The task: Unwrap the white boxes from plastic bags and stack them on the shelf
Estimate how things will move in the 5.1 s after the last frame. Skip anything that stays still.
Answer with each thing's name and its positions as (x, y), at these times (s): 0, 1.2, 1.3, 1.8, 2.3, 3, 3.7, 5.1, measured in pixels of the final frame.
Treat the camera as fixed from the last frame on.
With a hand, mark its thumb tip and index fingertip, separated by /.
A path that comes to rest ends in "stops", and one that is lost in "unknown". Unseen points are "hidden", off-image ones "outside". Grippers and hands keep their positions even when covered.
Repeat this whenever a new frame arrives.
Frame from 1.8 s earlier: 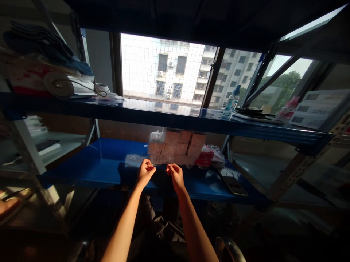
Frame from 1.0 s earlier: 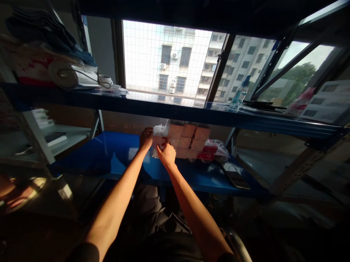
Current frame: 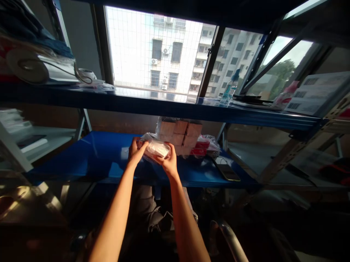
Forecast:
bundle of white boxes: (157, 149) (166, 168) (167, 168) (162, 166) (162, 166) (157, 158) (161, 141) (176, 85)
clear plastic bag: (155, 147) (167, 166) (167, 167) (163, 170) (162, 173) (158, 167) stops
left hand: (148, 142)/(143, 140) (162, 159)/(157, 161) (162, 156)/(155, 159) (146, 167)/(151, 160) (148, 173)/(150, 159) unknown

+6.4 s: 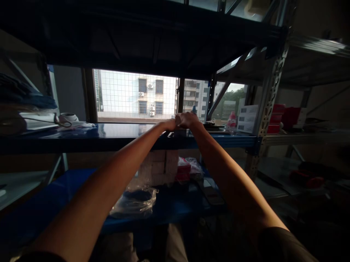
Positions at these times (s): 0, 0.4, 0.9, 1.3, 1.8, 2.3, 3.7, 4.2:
clear plastic bag: (135, 202) (135, 202) (131, 204) (128, 180) (134, 204) (129, 207) (89, 190) (77, 192)
left hand: (180, 130)/(182, 128) (160, 165)/(168, 156) (118, 192)/(117, 183) (107, 173)/(102, 177) (120, 200)/(108, 209) (134, 229)/(137, 207) (89, 197)/(90, 187) (104, 186)/(109, 178)
right hand: (179, 127)/(177, 120) (164, 151)/(157, 142) (143, 193)/(149, 186) (153, 169)/(148, 165) (157, 210)/(153, 204) (139, 216)/(138, 198) (91, 197)/(98, 187) (106, 199)/(105, 187)

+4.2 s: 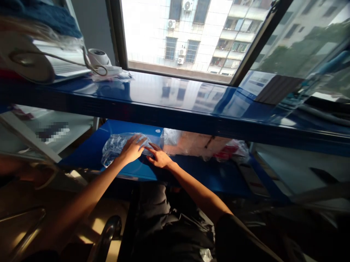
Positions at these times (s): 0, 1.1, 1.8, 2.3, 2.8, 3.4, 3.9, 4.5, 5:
clear plastic bag: (123, 148) (127, 159) stops
bundle of white boxes: (194, 132) (194, 132) (194, 132) (190, 133) (186, 139) (184, 171) (184, 177) (191, 185) (184, 172)
clear plastic bag: (195, 131) (195, 131) (195, 131) (189, 132) (185, 137) (183, 167) (183, 172) (188, 177) (181, 172)
left hand: (144, 146)/(148, 139) (171, 165)/(173, 167) (230, 123)/(237, 115) (180, 138)/(185, 131) (175, 136)/(175, 126) (180, 179)/(180, 155) (180, 171)/(181, 170) (188, 163)/(179, 174) (174, 179)/(176, 163)
right hand: (148, 158)/(145, 147) (175, 161)/(176, 161) (239, 181)/(233, 180) (185, 133)/(194, 127) (196, 143)/(206, 130) (196, 182)/(197, 163) (191, 168)/(188, 167) (207, 167)/(203, 165) (199, 183)/(190, 165)

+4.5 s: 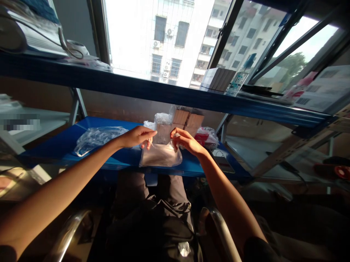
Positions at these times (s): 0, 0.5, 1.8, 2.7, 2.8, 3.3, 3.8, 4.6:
bundle of white boxes: (160, 155) (159, 153) (156, 134) (166, 135) (171, 133) (214, 42) (224, 59) (224, 60)
left hand: (157, 135)/(150, 146) (149, 160)/(151, 145) (148, 145)/(148, 124) (154, 146)/(150, 114) (157, 136)/(152, 95) outside/(207, 17) (231, 56)/(231, 47) (226, 61)/(228, 44)
right hand: (174, 139)/(172, 139) (172, 163)/(165, 147) (166, 139)/(166, 125) (184, 152)/(184, 121) (195, 152)/(193, 117) (242, 10)/(253, 5) (217, 43)/(232, 39) (225, 53)/(231, 37)

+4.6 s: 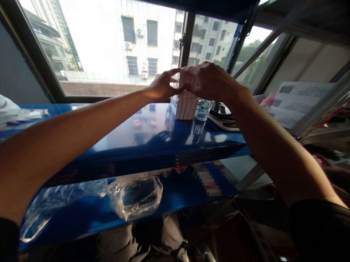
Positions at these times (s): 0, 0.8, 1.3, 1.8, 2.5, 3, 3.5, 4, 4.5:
clear plastic bag: (135, 196) (135, 196) (133, 194) (132, 200) (120, 208) (77, 200) (75, 191) (69, 193) (70, 193)
left hand: (185, 93)/(184, 71) (129, 187)/(136, 185) (105, 184)/(97, 192) unknown
right hand: (180, 88)/(184, 68) (157, 190)/(157, 192) (158, 180)/(155, 178) (160, 207)/(152, 201) (134, 198)/(135, 190) (105, 184)/(102, 179) (80, 189)/(86, 172) (129, 207)/(127, 206) (198, 176)/(207, 167)

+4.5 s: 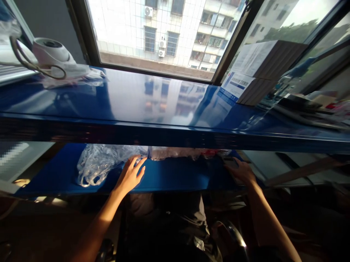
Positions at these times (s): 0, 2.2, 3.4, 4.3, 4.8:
plastic-wrapped pack of white boxes: hidden (174, 160) (178, 175) stops
left hand: (144, 167)/(148, 159) (169, 163)/(161, 140) (175, 166)/(172, 164) (176, 171)/(177, 167) (175, 169)/(177, 166)
right hand: (225, 165)/(234, 159) (187, 167)/(188, 155) (208, 163)/(206, 157) (227, 164)/(235, 158) (234, 159)/(237, 156)

